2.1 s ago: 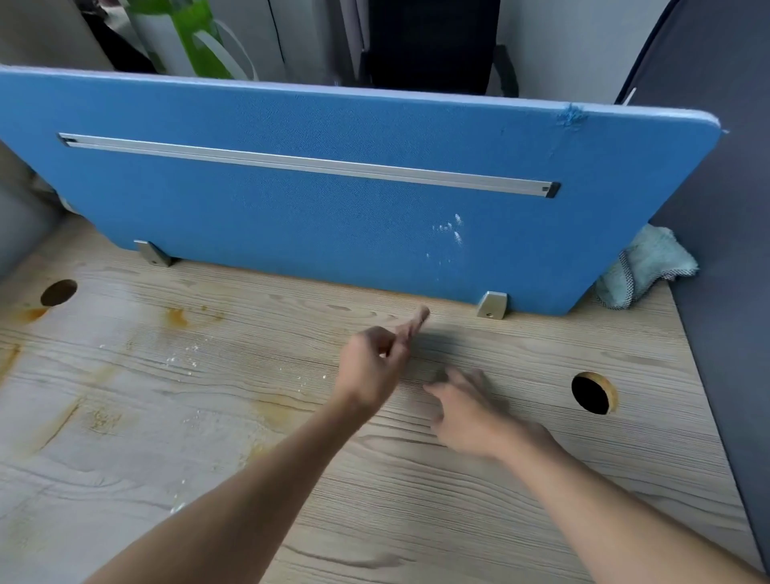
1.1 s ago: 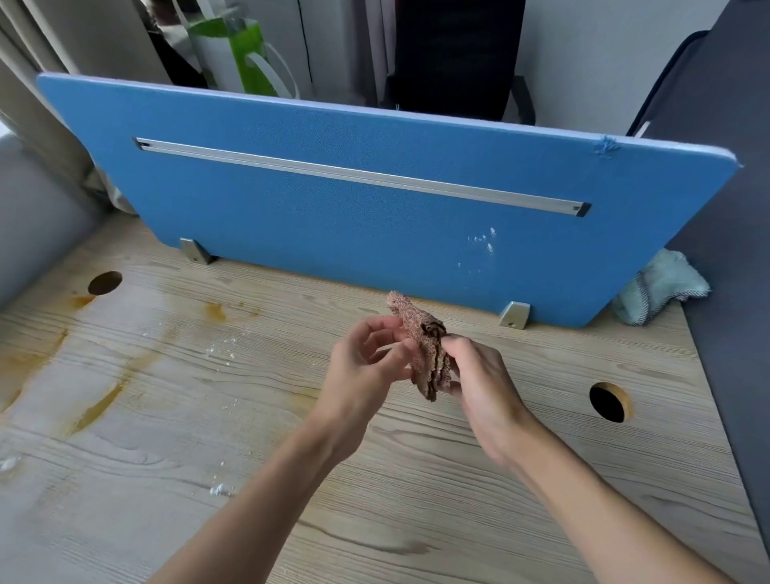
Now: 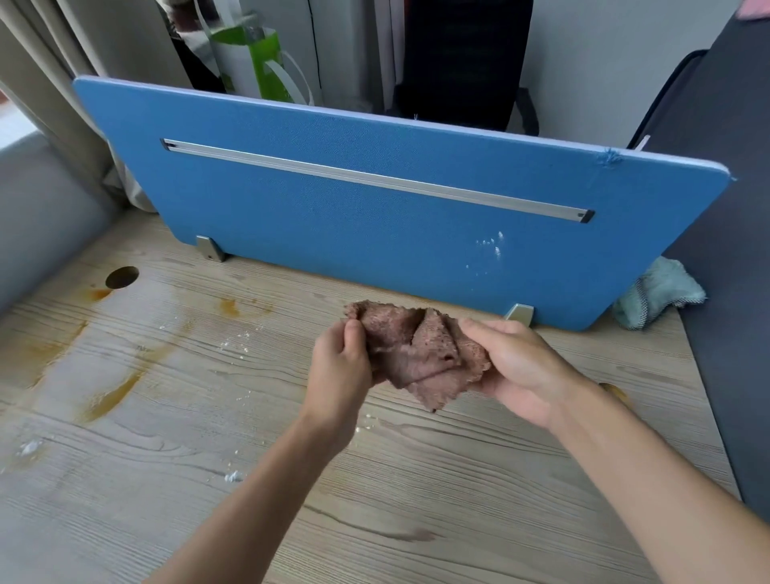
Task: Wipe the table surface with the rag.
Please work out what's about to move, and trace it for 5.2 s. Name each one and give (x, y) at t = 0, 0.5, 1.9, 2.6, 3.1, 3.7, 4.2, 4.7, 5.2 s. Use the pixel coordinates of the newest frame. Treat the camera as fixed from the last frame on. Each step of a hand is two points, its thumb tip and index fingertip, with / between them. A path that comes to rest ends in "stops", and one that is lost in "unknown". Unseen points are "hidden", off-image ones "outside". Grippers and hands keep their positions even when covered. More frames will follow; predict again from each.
brown rag: (417, 352) (422, 353) (418, 339) (420, 342) (401, 343) (403, 372) (383, 371) (386, 382) (386, 405)
left hand: (357, 318)/(380, 341) (376, 343)/(382, 341) (413, 373)/(416, 337) (431, 378)/(428, 343) (407, 370)/(409, 342) (408, 405)/(413, 374) (392, 401)/(392, 374) (403, 426)/(397, 387) (393, 442)/(394, 407)
right hand: (457, 323)/(439, 335) (459, 321)/(442, 334) (439, 444)/(441, 373) (440, 444)/(440, 374) (443, 442)/(443, 375) (439, 494)/(426, 408) (447, 487)/(427, 405) (447, 485)/(427, 407) (439, 509)/(421, 430)

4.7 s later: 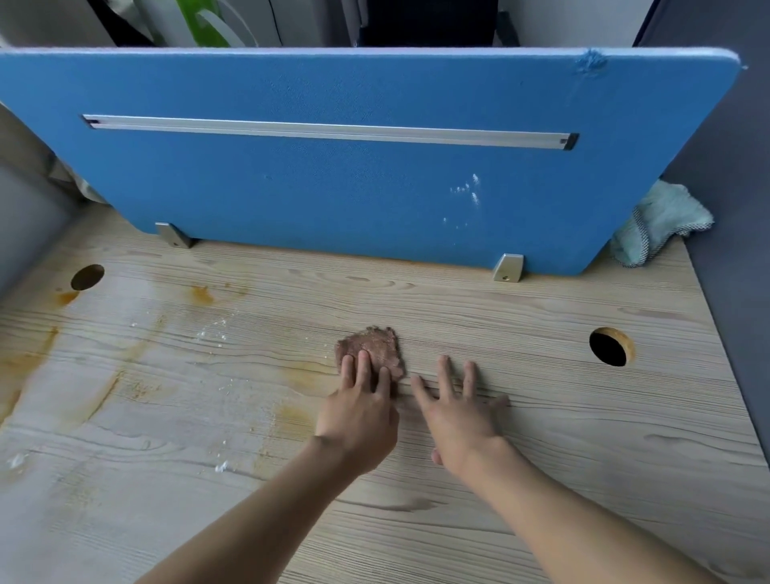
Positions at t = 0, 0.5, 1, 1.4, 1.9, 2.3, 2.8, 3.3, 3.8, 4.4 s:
brown rag: (371, 354) (373, 377) (354, 396) (363, 413) (341, 425) (334, 442) (324, 468) (331, 504) (283, 526) (291, 579)
left hand: (392, 397)/(384, 357) (382, 414)/(382, 378) (366, 438)/(367, 400) (365, 451)/(371, 407) (321, 463)/(345, 413) (313, 480)/(339, 432) (308, 514)/(333, 459) (308, 544)/(334, 491) (261, 579)/(290, 516) outside/(294, 566)
right hand: (445, 450)/(418, 374) (437, 475)/(412, 398) (427, 511)/(402, 425) (427, 512)/(400, 423) (429, 521)/(394, 435) outside/(368, 496) outside/(364, 492) outside/(364, 505) outside/(340, 549) outside/(337, 568)

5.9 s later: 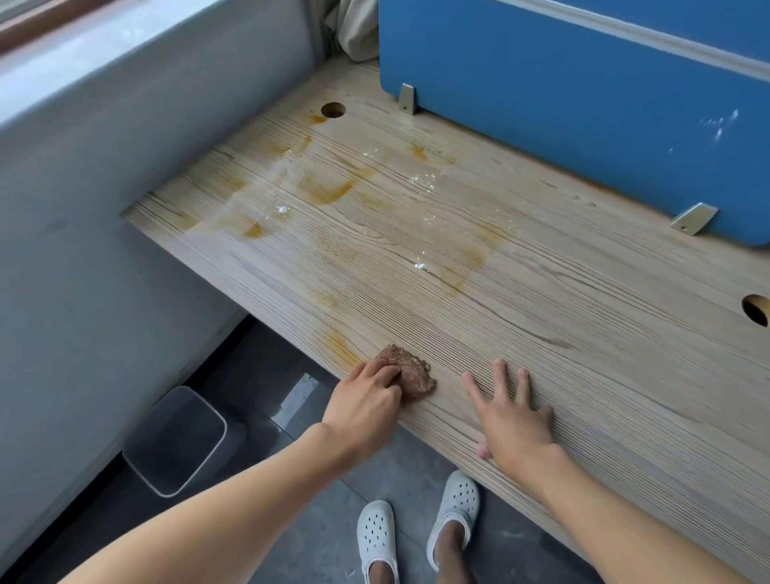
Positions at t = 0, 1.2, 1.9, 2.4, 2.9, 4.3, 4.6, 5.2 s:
brown rag: (405, 372) (407, 357) (419, 344) (415, 321) (431, 322) (454, 303) (461, 298) (455, 264)
left hand: (389, 418)/(392, 409) (391, 388)/(406, 374) (400, 374)/(416, 362) (396, 344)/(415, 330) (414, 338)/(425, 334) (440, 325)/(452, 317) (445, 316)/(457, 312) (438, 279)/(450, 279)
right hand: (481, 446)/(469, 368) (462, 404)/(457, 331) (473, 389)/(471, 318) (478, 388)/(474, 318) (477, 383)/(475, 317) (488, 347)/(492, 281) (491, 348)/(491, 283) (504, 327)/(506, 265)

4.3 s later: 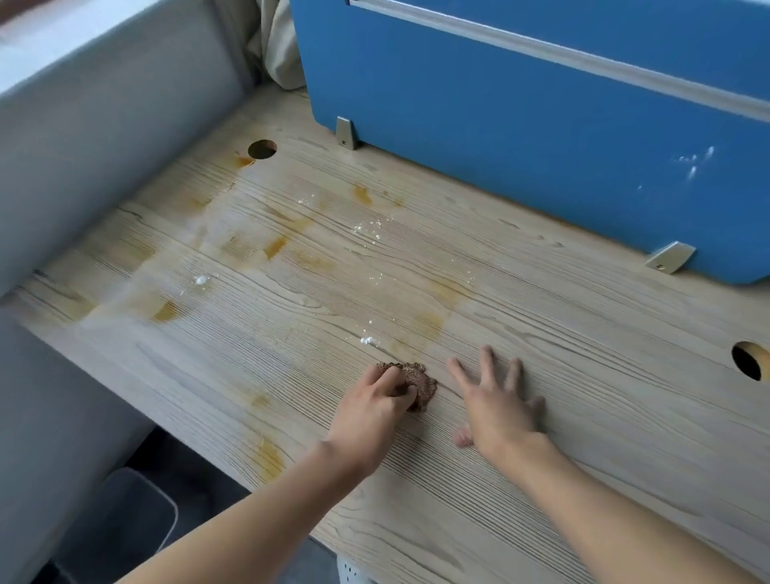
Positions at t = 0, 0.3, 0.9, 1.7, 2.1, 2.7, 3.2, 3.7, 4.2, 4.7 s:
brown rag: (409, 384) (416, 377) (408, 333) (428, 321) (442, 325) (440, 303) (451, 299) (465, 309) (455, 277) (476, 285)
left hand: (394, 413)/(408, 402) (400, 401)/(412, 395) (390, 351)/(403, 351) (414, 337)/(430, 334) (422, 346)/(435, 343) (423, 320)/(441, 317) (432, 324)/(449, 320) (442, 326)/(460, 322) (443, 292)/(456, 289) (454, 309)/(471, 302)
right hand: (453, 435)/(451, 351) (456, 435)/(451, 352) (469, 408)/(466, 330) (475, 395)/(473, 322) (480, 386)/(481, 315) (490, 358)/(500, 294) (495, 361)/(498, 297) (493, 360)/(498, 298) (491, 361)/(511, 283) (503, 343)/(521, 274)

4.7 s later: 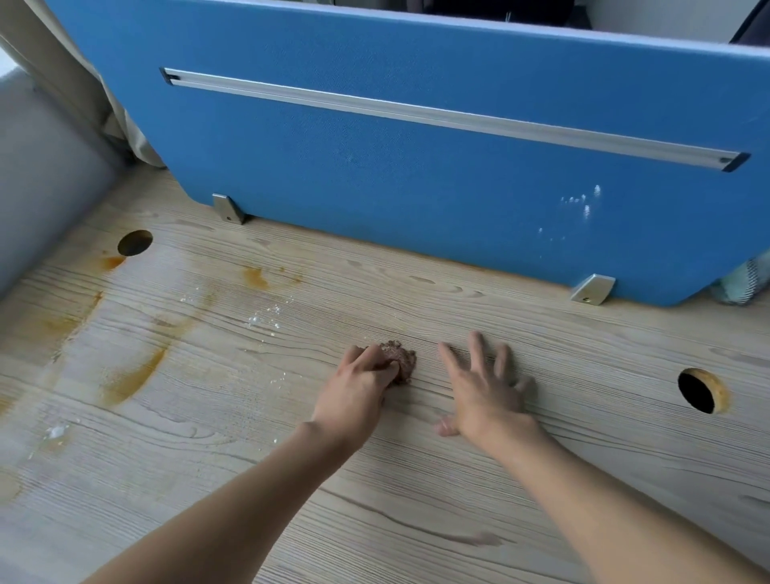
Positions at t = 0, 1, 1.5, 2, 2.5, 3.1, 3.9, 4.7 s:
brown rag: (395, 362) (406, 335) (396, 313) (404, 296) (410, 280) (479, 283) (405, 286) (188, 355)
left hand: (376, 397)/(392, 385) (385, 364)/(400, 354) (378, 332)/(391, 325) (389, 311)/(403, 304) (391, 296)/(408, 289) (464, 306)/(492, 272) (414, 313)/(417, 275) (169, 348)/(193, 338)
right hand: (436, 427)/(442, 338) (436, 409)/(443, 328) (437, 402)/(444, 318) (451, 387)/(458, 312) (452, 386)/(457, 314) (448, 385)/(461, 312) (425, 392)/(423, 326) (201, 358)/(215, 341)

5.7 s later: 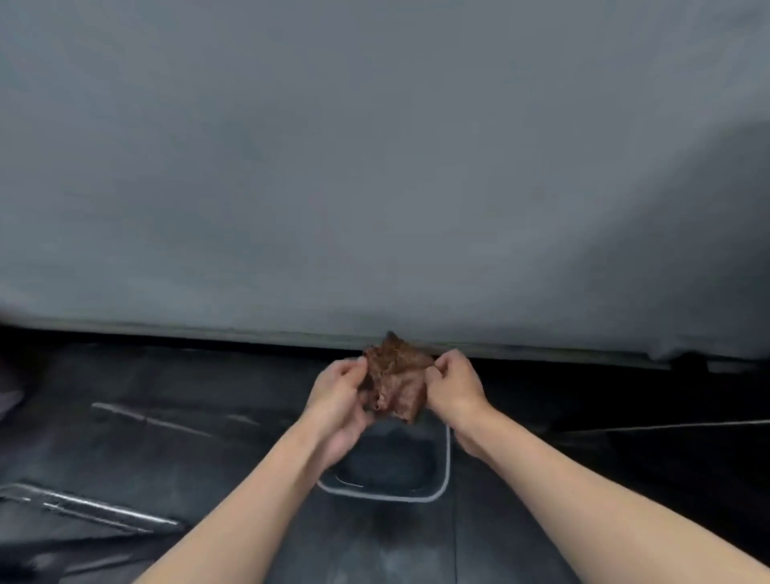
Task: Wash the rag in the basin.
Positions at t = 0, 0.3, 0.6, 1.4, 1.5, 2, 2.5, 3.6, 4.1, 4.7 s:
brown rag: (397, 378) (386, 417) (385, 421) (378, 419) (382, 419) (384, 414) (385, 422) (373, 424) (386, 422) (375, 426)
left hand: (363, 364)/(376, 370) (360, 402)/(364, 394) (382, 417)/(376, 419) (363, 407)/(369, 405) (375, 415)/(380, 415) (384, 407)/(370, 404) (368, 425)/(369, 417) (381, 405)/(381, 421) (384, 419)/(364, 389) (381, 401)/(386, 414)
right hand: (435, 369)/(433, 372) (405, 413)/(401, 398) (389, 430)/(391, 411) (377, 391)/(381, 398) (377, 382)/(379, 391) (384, 413)/(402, 408) (398, 421)/(388, 412) (384, 391)/(384, 399) (396, 428)/(393, 417) (387, 398)/(383, 409)

